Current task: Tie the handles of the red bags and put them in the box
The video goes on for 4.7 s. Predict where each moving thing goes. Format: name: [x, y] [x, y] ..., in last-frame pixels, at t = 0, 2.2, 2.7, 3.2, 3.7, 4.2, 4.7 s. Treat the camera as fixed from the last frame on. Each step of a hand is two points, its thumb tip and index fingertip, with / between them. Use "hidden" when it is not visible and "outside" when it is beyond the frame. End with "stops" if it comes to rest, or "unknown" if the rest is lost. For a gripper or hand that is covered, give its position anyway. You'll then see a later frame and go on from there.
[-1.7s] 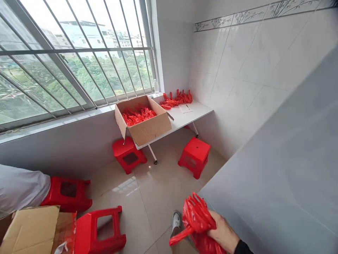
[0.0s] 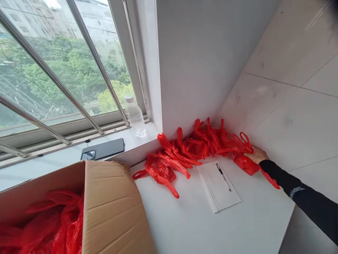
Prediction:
red plastic bag with dark red snack packets: [160, 171] [160, 171] [160, 173] [188, 208] [207, 235] [214, 233] [222, 233]
white notepad: [220, 186] [266, 224] [267, 211] stops
black pen: [223, 176] [273, 209] [275, 205] stops
right hand: [246, 151]/[246, 150] [258, 218]/[250, 204] unknown

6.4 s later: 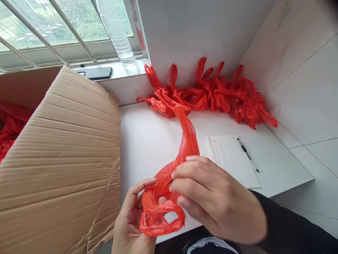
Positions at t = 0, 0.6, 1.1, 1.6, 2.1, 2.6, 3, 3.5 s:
red plastic bag with dark red snack packets: [168, 182] [179, 197] [179, 196] [181, 200] [176, 201] [177, 202] [176, 201] [179, 198]
left hand: [170, 205]/[154, 186] [160, 193]/[149, 187] [158, 186]/[158, 180] [164, 187]/[162, 187] [157, 189]/[147, 178] [160, 191]/[150, 178] [158, 192]/[151, 182] [165, 196]/[156, 188]
right hand: [199, 205]/[183, 204] [203, 186]/[186, 165] [207, 187]/[201, 191] [186, 191]/[186, 192] [187, 184]/[189, 192] [188, 187]/[188, 195] [189, 185]/[188, 194] [200, 184]/[195, 186]

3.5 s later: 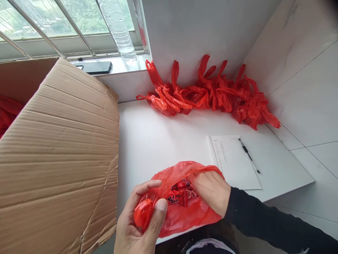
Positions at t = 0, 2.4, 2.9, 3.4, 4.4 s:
red plastic bag with dark red snack packets: [178, 198] hidden [161, 228] [170, 224] [167, 201]

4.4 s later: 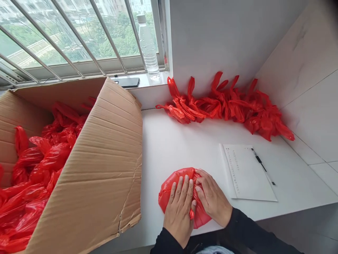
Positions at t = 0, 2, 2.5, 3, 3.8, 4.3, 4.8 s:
red plastic bag with orange and pink packets: [180, 114] [180, 114] [175, 113] [170, 131] [188, 168] [187, 168] [187, 172]

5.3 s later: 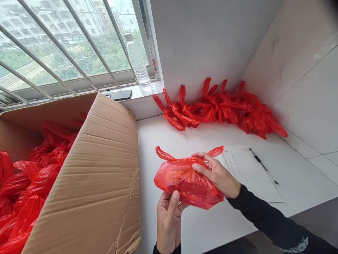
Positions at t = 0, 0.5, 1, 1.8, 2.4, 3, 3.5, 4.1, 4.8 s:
left hand: [177, 190]/[176, 179] [182, 195]/[179, 179] [164, 184]/[173, 176] [163, 188]/[173, 179] [163, 188]/[173, 179] [165, 188]/[172, 181] [177, 189]/[176, 177] [175, 186]/[170, 174] [167, 195]/[169, 189]
right hand: [194, 164]/[192, 157] [196, 163]/[194, 158] [194, 171]/[192, 158] [194, 173]/[191, 159] [194, 178]/[190, 161] [198, 167]/[191, 160] [199, 177]/[192, 177] [208, 176]/[204, 168] [220, 173]/[217, 175]

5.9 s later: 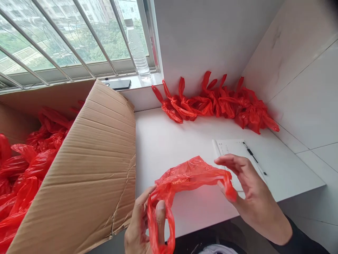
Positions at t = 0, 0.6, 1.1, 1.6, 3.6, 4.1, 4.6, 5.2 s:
red plastic bag with orange and pink packets: [184, 178] [178, 190] [182, 186] [185, 188] [192, 195] [196, 196] [194, 187] [197, 185]
left hand: [163, 204]/[156, 190] [171, 216]/[163, 195] [171, 208]/[169, 199] [169, 197]/[164, 206] unknown
right hand: [225, 184]/[225, 167] [197, 194]/[188, 176] [196, 176]/[196, 180] [197, 169]/[196, 173] [199, 186]/[208, 189] [198, 195]/[190, 194] [202, 180]/[201, 187] [201, 175]/[205, 185]

